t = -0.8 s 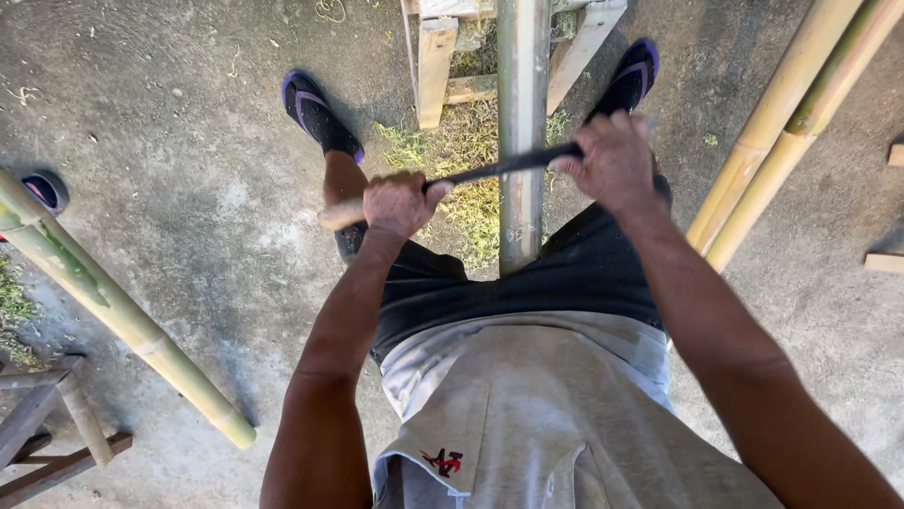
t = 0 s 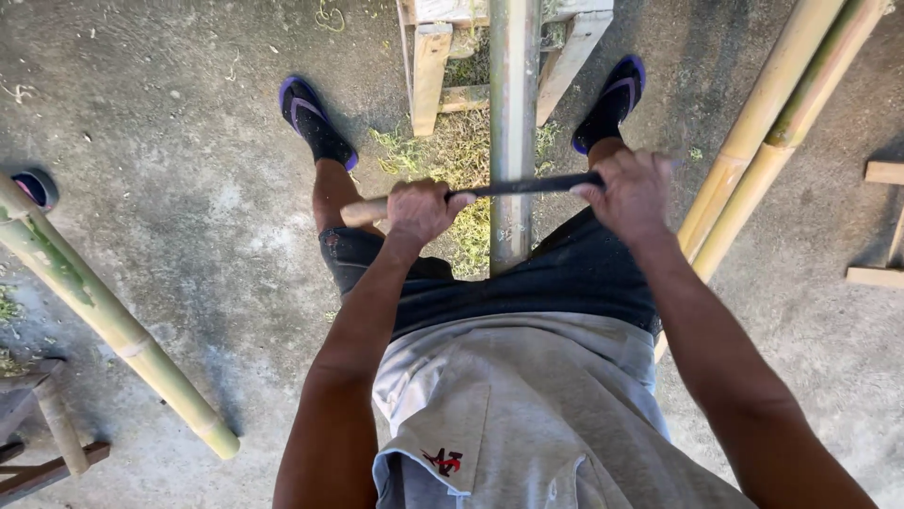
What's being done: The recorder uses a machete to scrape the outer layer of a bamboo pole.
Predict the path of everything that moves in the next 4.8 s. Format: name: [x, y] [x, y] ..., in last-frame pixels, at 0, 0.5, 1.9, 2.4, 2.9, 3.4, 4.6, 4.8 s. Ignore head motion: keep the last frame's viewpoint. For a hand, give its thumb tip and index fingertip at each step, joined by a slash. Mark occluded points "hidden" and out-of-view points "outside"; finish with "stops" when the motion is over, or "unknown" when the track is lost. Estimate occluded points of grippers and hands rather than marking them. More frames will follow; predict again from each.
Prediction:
machete with wooden handle: [506, 188] [482, 157] [508, 108] [506, 141] [510, 160] [515, 162] [517, 186] [515, 140]
left hand: [474, 196]/[441, 203] [445, 176]/[417, 189] [472, 133]/[435, 151] [469, 150]/[434, 172] [476, 170]/[441, 183] [480, 176]/[446, 183] [482, 196]/[446, 213] [486, 160]/[448, 174]
right hand: [571, 188]/[598, 168] [540, 150]/[564, 130] [588, 111]/[615, 98] [583, 135]/[614, 120] [587, 157]/[616, 143] [591, 161]/[616, 144] [590, 188]/[623, 179] [599, 143]/[625, 127]

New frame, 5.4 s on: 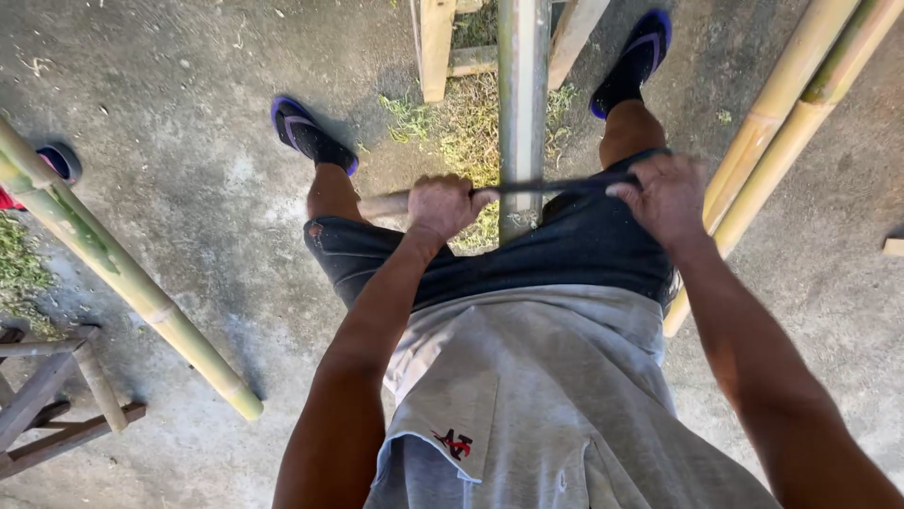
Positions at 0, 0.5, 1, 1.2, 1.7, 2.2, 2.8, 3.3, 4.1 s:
machete with wooden handle: [528, 187] [528, 159] [530, 143] [529, 78] [527, 193] [527, 190] [529, 186] [531, 201] [530, 180]
left hand: [497, 193]/[460, 205] [498, 174]/[459, 187] [489, 155]/[453, 168] [487, 102]/[450, 113] [489, 201]/[458, 203] [491, 197]/[458, 201] [499, 201]/[465, 209] [498, 198]/[466, 202] [503, 183]/[465, 192]
right hand: [610, 186]/[635, 171] [609, 161]/[640, 149] [612, 140]/[640, 120] [615, 75]/[644, 59] [600, 193]/[628, 179] [602, 192]/[627, 173] [607, 186]/[631, 170] [611, 201]/[632, 188] [611, 182]/[631, 170]

